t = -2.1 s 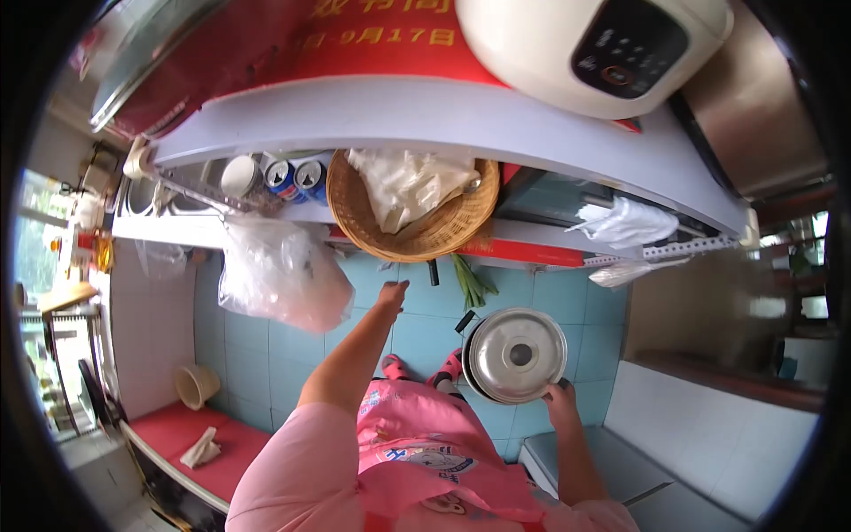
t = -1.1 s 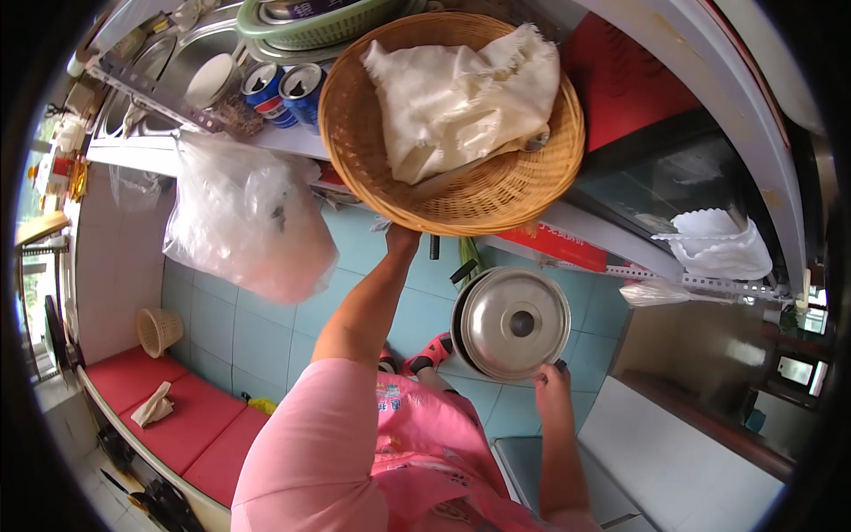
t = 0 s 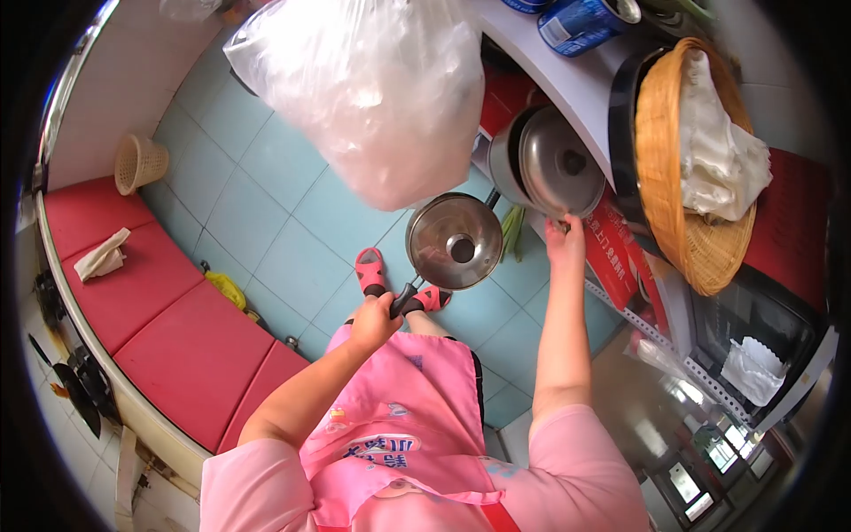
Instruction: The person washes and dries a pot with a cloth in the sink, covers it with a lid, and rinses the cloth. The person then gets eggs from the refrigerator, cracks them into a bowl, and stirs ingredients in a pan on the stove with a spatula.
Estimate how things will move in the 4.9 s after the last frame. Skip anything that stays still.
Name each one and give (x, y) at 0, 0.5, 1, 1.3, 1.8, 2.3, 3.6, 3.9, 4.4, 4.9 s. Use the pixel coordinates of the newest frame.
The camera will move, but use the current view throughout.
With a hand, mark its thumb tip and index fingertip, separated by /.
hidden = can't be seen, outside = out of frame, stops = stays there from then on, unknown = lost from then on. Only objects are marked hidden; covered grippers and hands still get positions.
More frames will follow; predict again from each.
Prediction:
steel pot with steel lid: (548, 162) (557, 133) (545, 132) (541, 127) (551, 133) (549, 132) hidden hidden hidden hidden
saucepan with glass lid and black handle: (453, 241) (470, 237) (471, 238) (473, 240) (470, 238) (470, 241) (469, 232) (469, 229) (467, 236) (443, 330)
left hand: (396, 315)/(390, 308) (409, 308)/(403, 301) (411, 309)/(407, 302) (411, 310)/(407, 304) (413, 310)/(405, 302) (411, 312)/(406, 306) (412, 304)/(406, 298) (411, 299)/(405, 293) (407, 308)/(402, 303) (367, 417)/(362, 402)
right hand: (566, 213)/(567, 207) (580, 172)/(577, 171) (570, 147)/(593, 140) (551, 139)/(574, 124) (553, 179)/(559, 181) (547, 166)/(553, 157) (576, 114)/(587, 103) (584, 103)/(595, 94) (575, 121)/(587, 114) (492, 387)/(502, 356)

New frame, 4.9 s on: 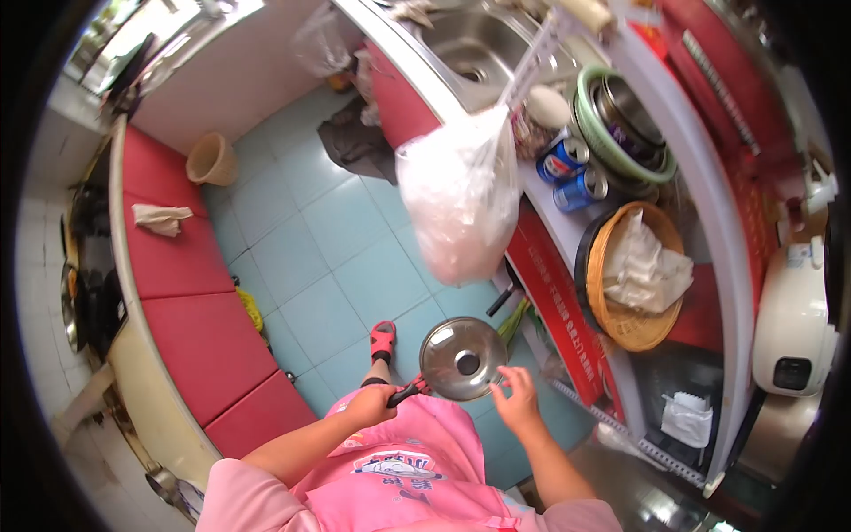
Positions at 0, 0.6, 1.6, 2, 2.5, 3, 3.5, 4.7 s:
saucepan with glass lid and black handle: (463, 359) (243, 310) (72, 125) (53, 163) (56, 179) (58, 178) (66, 175) hidden
white dishcloth: (411, 13) (411, 13) (411, 13) (411, 13) (411, 13) (411, 13) (411, 13) outside
left hand: (394, 409)/(393, 399) (238, 414)/(234, 405) (84, 141)/(85, 147) (72, 155)/(71, 162) (72, 170)/(71, 175) (73, 168)/(72, 173) (73, 176)/(75, 180) outside
right hand: (491, 388)/(500, 369) (239, 365)/(219, 335) (131, 50)/(126, 45) (136, 40)/(133, 35) (131, 39)/(129, 35) (114, 51)/(112, 49) (120, 44)/(118, 40) outside

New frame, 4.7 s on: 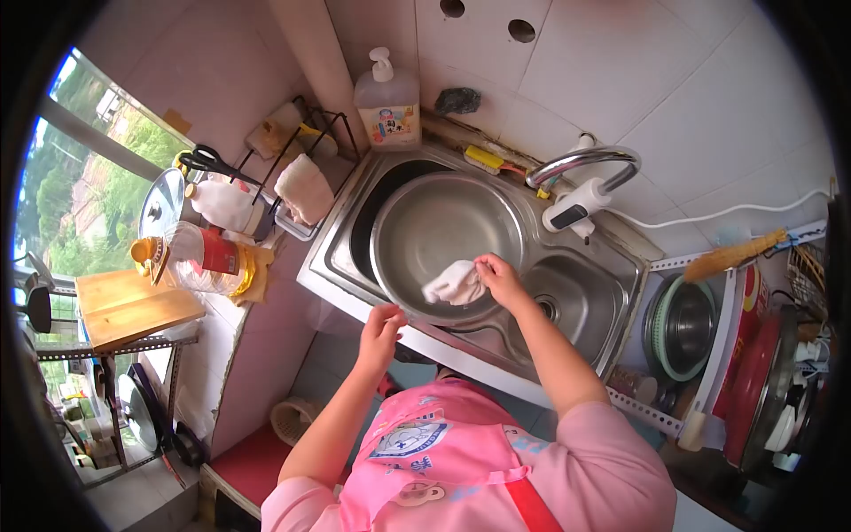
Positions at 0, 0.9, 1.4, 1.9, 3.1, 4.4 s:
white dishcloth: (455, 283) (447, 244) (442, 246) (437, 249) (453, 229) (459, 263)
left hand: (396, 318)/(398, 308) (446, 218)/(465, 233) (422, 215)/(434, 224) (399, 229)/(406, 238) (440, 216)/(450, 202) (448, 223)/(450, 236)
right hand: (475, 268)/(475, 264) (420, 255)/(432, 260) (469, 226)/(475, 219) (471, 241)/(475, 237) (442, 232)/(447, 221) (472, 267)/(477, 258)

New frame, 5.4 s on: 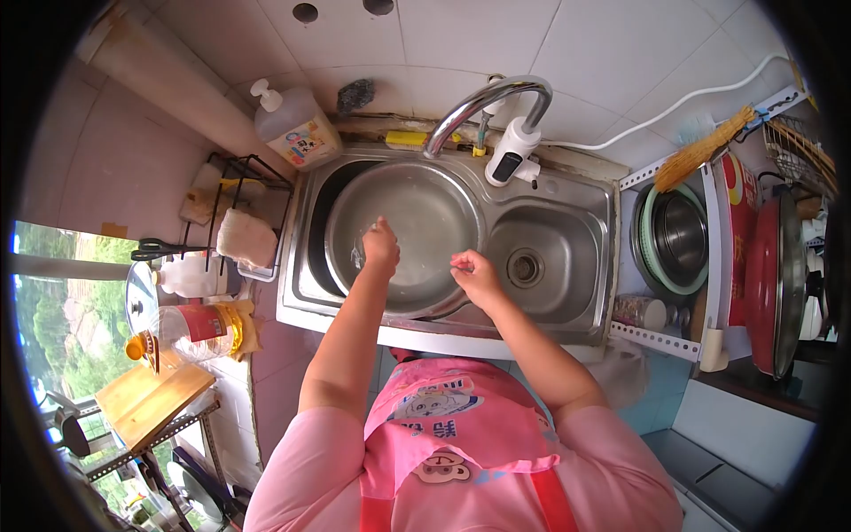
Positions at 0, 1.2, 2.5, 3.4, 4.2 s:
white dishcloth: (362, 253) (355, 245) (449, 280) (536, 94) (520, 123)
left hand: (382, 216)/(389, 232) (381, 280)/(391, 282) (377, 285)/(382, 212) (518, 93)/(521, 76) (481, 101)/(493, 51)
right hand: (451, 271)/(452, 263) (361, 229)/(345, 227) (536, 259)/(532, 215) (684, 236)/(669, 190) unknown

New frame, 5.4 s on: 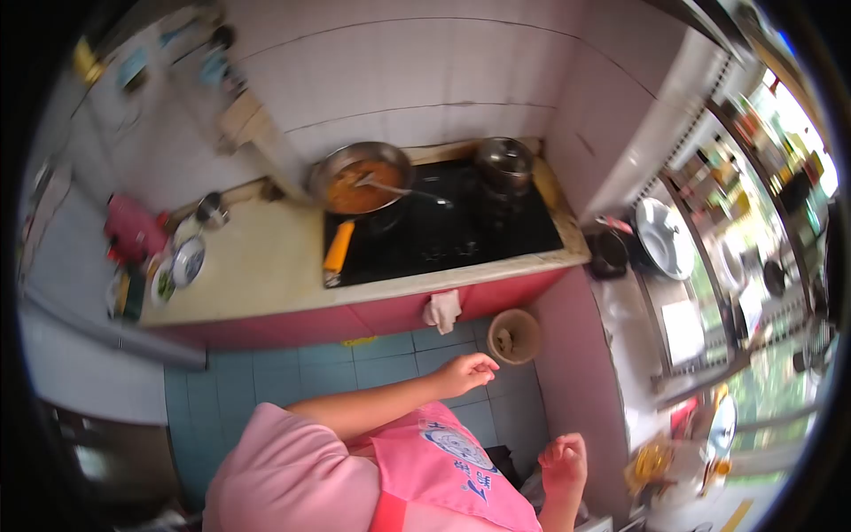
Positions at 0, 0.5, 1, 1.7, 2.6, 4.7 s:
pink cabinet door: (308, 327) (308, 327) (308, 327) (308, 327) (226, 340) (178, 363)
left hand: (488, 378)/(496, 370) (319, 397)/(324, 386) (172, 387)/(176, 379) (140, 373)/(145, 370) (136, 401)/(140, 398) (170, 382)/(181, 383)
right hand: (569, 451)/(563, 441) (412, 406)/(406, 404) (192, 381)/(191, 380) (170, 343)/(165, 327) (172, 343)/(172, 324) (207, 313)/(202, 305)

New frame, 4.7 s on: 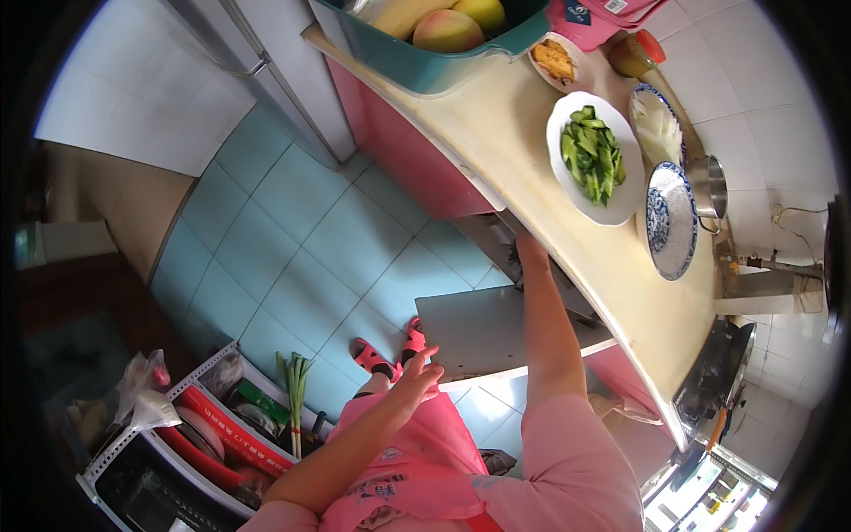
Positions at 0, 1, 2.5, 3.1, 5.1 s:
pink cabinet door: (485, 332) (510, 329) (508, 262) stops
left hand: (441, 366)/(437, 349) (450, 334)/(433, 324) (193, 405)/(227, 387) unknown
right hand: (530, 217)/(537, 200) (672, 374)/(675, 373) (433, 431)/(429, 404) unknown

